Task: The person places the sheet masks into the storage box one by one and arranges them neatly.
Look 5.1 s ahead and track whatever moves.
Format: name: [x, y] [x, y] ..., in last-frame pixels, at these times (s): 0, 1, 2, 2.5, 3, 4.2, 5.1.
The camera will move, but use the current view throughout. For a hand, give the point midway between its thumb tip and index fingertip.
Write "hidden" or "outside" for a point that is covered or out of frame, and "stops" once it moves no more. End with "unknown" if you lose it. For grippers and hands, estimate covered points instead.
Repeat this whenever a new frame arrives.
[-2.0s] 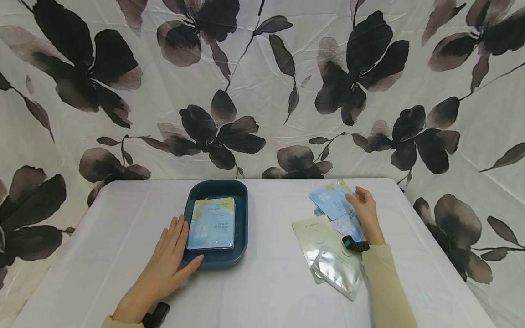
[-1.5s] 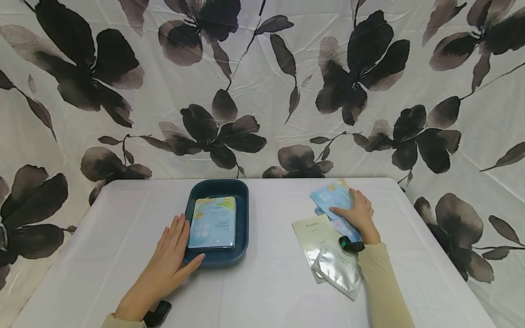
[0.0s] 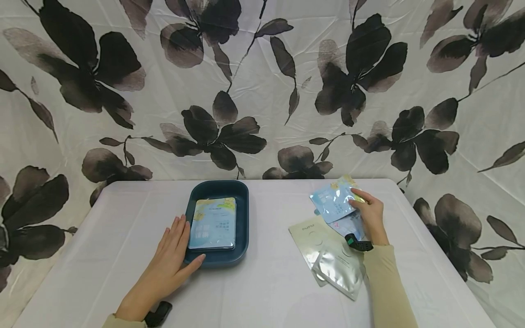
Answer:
light blue sheet mask packet with yellow flowers: [336, 200] [331, 197] [327, 197] [318, 195] [305, 194] [262, 190] [226, 205]
right hand: [342, 195] [337, 189] [332, 194] [323, 192] [311, 189] [267, 182] [230, 192]

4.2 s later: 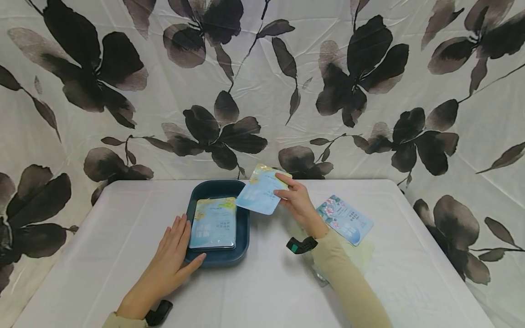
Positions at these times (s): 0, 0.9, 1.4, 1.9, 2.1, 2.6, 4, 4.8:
light blue sheet mask packet with yellow flowers: [262, 190] [227, 205] [214, 216] [211, 218] [211, 219] [212, 221] hidden [211, 219]
right hand: [268, 182] [231, 191] [217, 202] [212, 205] [211, 205] [207, 213] unknown

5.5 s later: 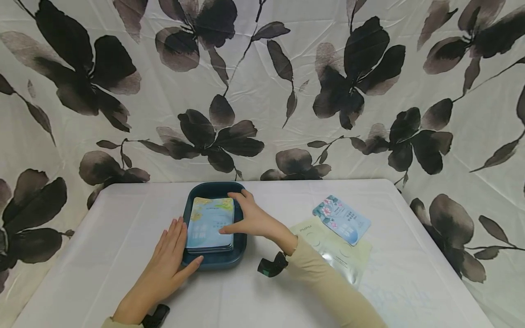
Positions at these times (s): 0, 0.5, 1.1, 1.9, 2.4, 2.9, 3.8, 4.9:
blue sheet mask packet with pink flowers: [341, 220] [341, 220] [341, 220] [341, 220] [343, 221] [345, 223] [338, 214] [311, 199]
right hand: [218, 210] [247, 197] [295, 190] [335, 198] [336, 212] [341, 213] [339, 206] [315, 192]

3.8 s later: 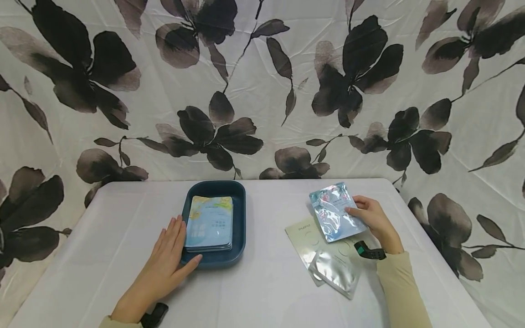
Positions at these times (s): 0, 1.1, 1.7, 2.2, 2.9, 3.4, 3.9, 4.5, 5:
blue sheet mask packet with pink flowers: [337, 211] [311, 196] [283, 185] [256, 185] [221, 204] [208, 218] stops
right hand: [338, 205] [314, 191] [288, 183] [262, 181] [226, 196] [213, 209] [212, 212] [205, 225] [202, 226]

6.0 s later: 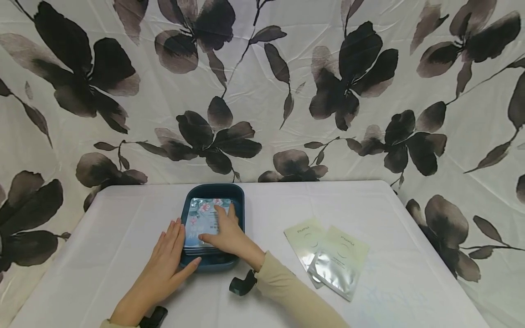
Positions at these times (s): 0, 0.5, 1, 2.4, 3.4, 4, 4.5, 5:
pale green and silver sheet mask packet: [339, 263] [339, 263] [339, 263] [336, 264] [332, 265] [323, 256] [312, 262] [304, 263]
right hand: [202, 218] [218, 211] [257, 199] [335, 240] [326, 239] [320, 224] [308, 233] [300, 235]

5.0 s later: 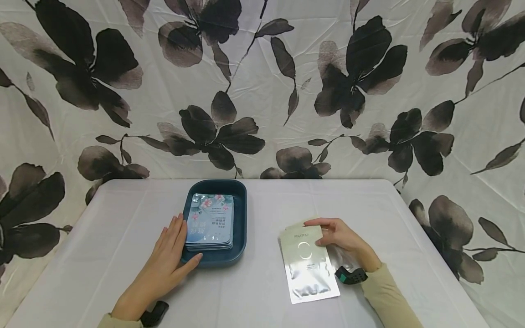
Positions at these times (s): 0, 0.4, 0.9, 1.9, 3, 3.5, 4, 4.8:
pale green and silver sheet mask packet: [308, 262] [305, 265] [297, 260] [267, 230] [210, 216] stops
right hand: [302, 233] [300, 235] [294, 236] [269, 209] [215, 196] [212, 198] [212, 194] [244, 192]

